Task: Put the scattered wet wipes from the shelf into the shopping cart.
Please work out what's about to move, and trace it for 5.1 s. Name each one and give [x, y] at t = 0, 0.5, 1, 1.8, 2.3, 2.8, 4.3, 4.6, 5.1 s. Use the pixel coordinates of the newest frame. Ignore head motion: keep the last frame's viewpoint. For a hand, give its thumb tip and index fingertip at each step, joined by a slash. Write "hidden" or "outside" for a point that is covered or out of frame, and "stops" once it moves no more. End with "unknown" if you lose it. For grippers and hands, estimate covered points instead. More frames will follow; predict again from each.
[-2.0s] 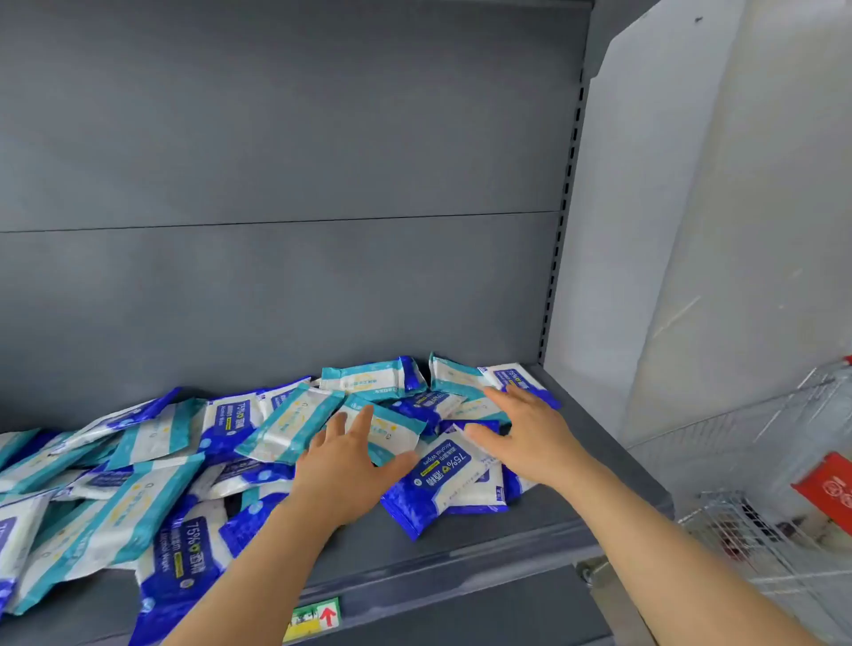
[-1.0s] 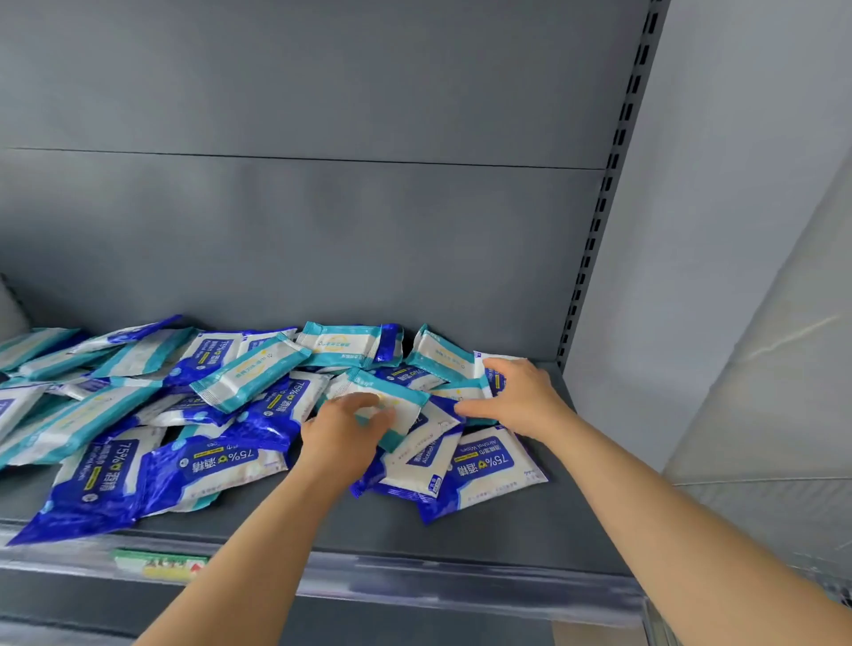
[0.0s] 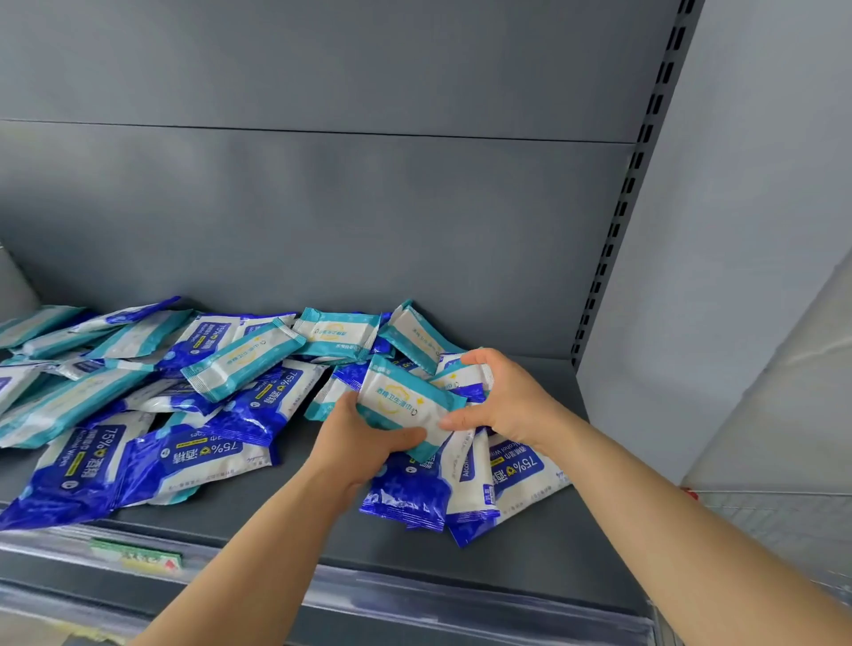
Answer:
bunch of teal and blue wet wipe packs: [426, 433] [422, 429] [429, 432] [518, 433] outside outside [746, 642] outside outside
left hand: [428, 430]/[381, 403] [404, 392]/[337, 356] [398, 398]/[352, 359] [480, 360]/[477, 332] outside outside [717, 615]/[705, 611] [769, 566]/[753, 564] outside/[808, 472]
right hand: [436, 424]/[458, 364] [438, 411]/[490, 349] [439, 389]/[466, 372] [560, 372]/[584, 364] outside outside [777, 634]/[773, 620] [804, 585]/[795, 566] outside/[845, 438]

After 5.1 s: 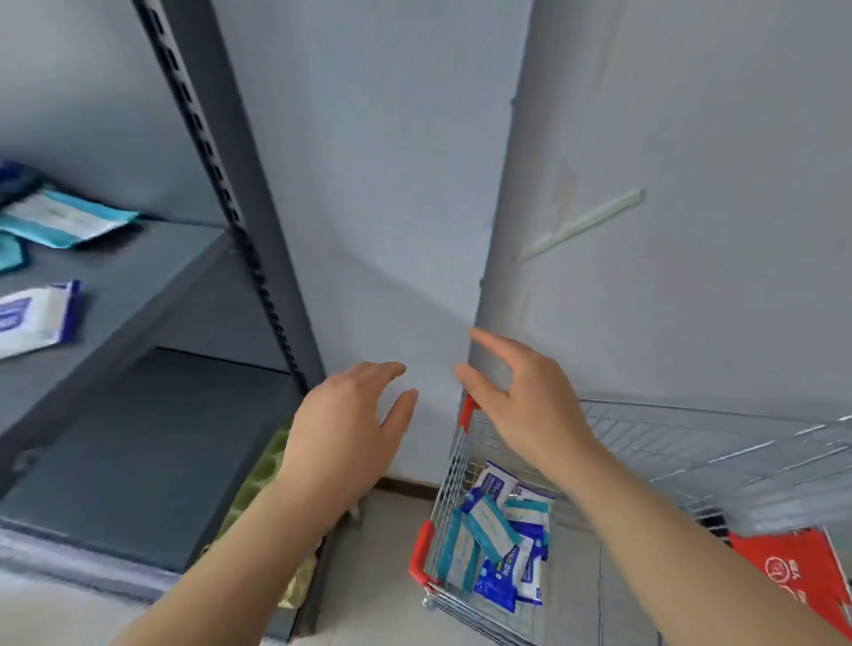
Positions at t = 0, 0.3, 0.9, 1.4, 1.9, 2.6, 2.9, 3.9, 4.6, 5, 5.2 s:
left hand: [415, 384]/[406, 355] [53, 346]/[71, 303] outside outside outside outside outside outside outside outside outside
right hand: [456, 362]/[467, 320] [116, 323]/[161, 255] outside [26, 211]/[64, 207] [25, 235]/[69, 233] outside outside/[28, 200] [10, 189]/[74, 207] outside/[51, 196] outside/[36, 206] outside/[8, 195]

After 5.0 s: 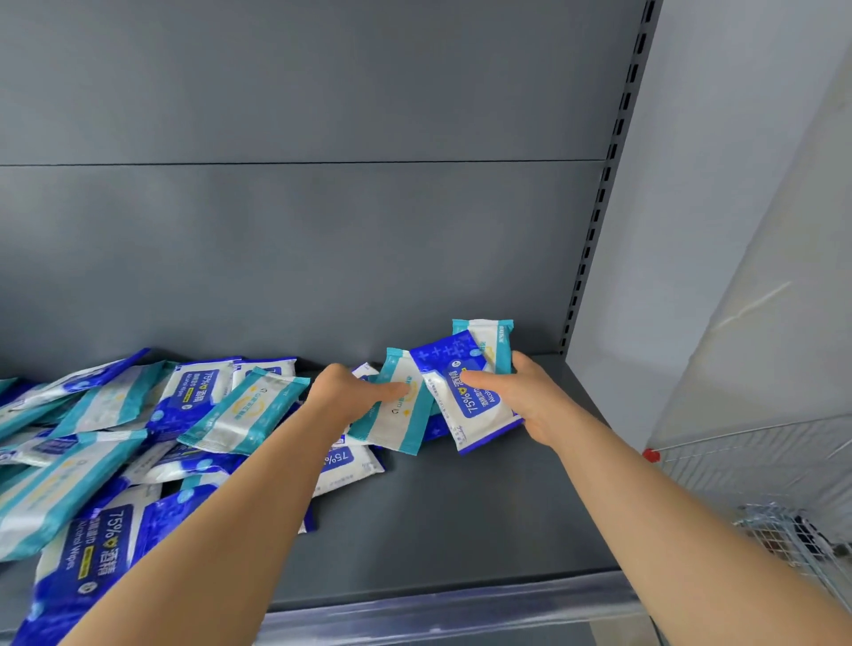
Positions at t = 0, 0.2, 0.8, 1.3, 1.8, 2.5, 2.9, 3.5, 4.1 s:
stack of teal and blue wet wipe packs: [442, 389] [448, 384] [479, 396] [664, 373] outside [775, 503] [713, 525] [705, 531] [705, 531]
left hand: [407, 384]/[365, 396] [429, 387]/[401, 395] [469, 373]/[451, 378] [646, 359]/[605, 348] outside [769, 496]/[746, 495] [702, 518]/[689, 517] [719, 496]/[698, 486] [799, 436]/[760, 422]
right hand: [456, 373]/[478, 363] [457, 370]/[472, 359] [488, 378]/[501, 364] [686, 360]/[687, 338] outside [781, 494]/[779, 497] [716, 519]/[716, 520] [739, 493]/[728, 481] [806, 424]/[771, 393]

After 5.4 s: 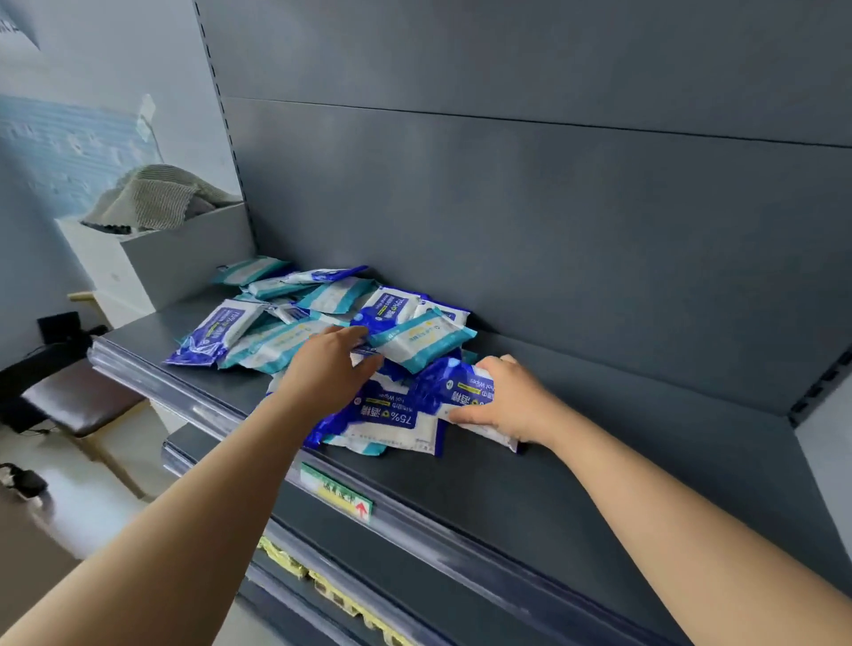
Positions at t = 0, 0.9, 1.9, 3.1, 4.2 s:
bunch of mostly blue wet wipe packs: [439, 377] [441, 322] [468, 356] [457, 332] [574, 348]
left hand: [381, 355]/[366, 331] [417, 335]/[420, 316] [410, 340]/[393, 351] [437, 316]/[415, 316] [578, 333]/[556, 325]
right hand: [442, 418]/[473, 388] [463, 334]/[489, 331] [501, 353]/[524, 365] [494, 332]/[505, 343] [627, 336]/[637, 332]

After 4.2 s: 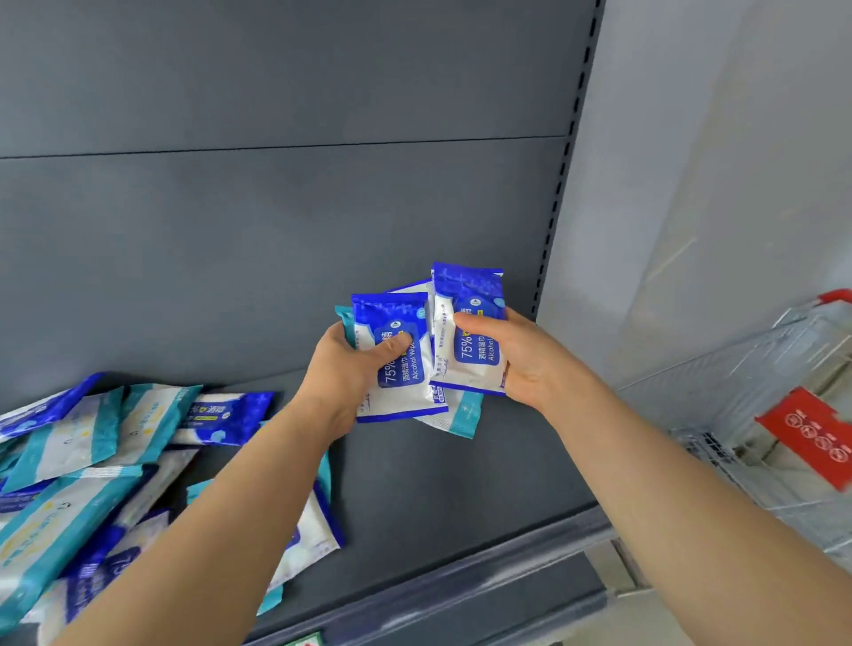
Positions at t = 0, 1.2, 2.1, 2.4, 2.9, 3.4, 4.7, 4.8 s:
bunch of mostly blue wet wipe packs: [429, 349] [703, 415] [655, 537] [673, 516] [672, 524] stops
bunch of blue and teal wet wipe packs: [300, 533] [300, 533] [300, 533] [300, 533] [300, 533] [300, 533] [234, 520] [239, 509]
left hand: [414, 333]/[386, 334] [718, 391]/[691, 395] [657, 505]/[641, 510] [659, 474]/[648, 482] [706, 384]/[683, 383] [676, 393]/[640, 389] [227, 529]/[126, 534] [229, 527]/[141, 519]
right hand: [450, 318]/[452, 311] [742, 384]/[741, 385] [673, 502]/[672, 513] [694, 470]/[690, 468] [711, 380]/[691, 368] [696, 369]/[654, 334] [240, 528]/[271, 442] [247, 519]/[264, 468]

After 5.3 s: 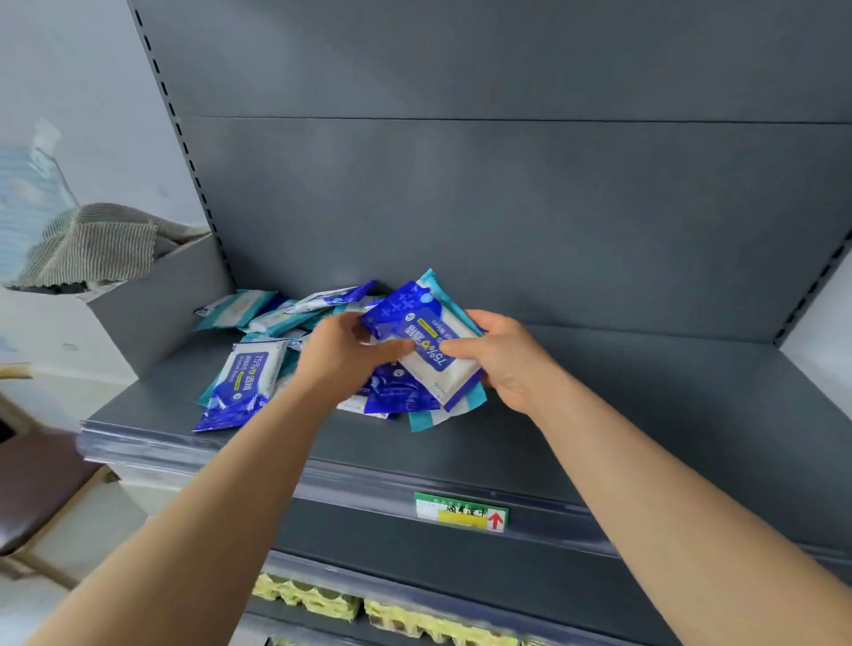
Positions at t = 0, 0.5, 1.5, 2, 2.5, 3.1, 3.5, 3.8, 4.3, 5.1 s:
bunch of blue and teal wet wipe packs: [422, 349] [405, 358] [765, 371] outside outside outside outside outside outside hidden
left hand: [416, 341]/[383, 340] [394, 357]/[365, 363] [726, 367]/[698, 358] outside outside outside outside outside outside [691, 463]/[626, 423]
right hand: [438, 348]/[439, 325] [414, 359]/[429, 330] [779, 386]/[788, 338] outside outside outside outside outside outside [771, 426]/[715, 358]

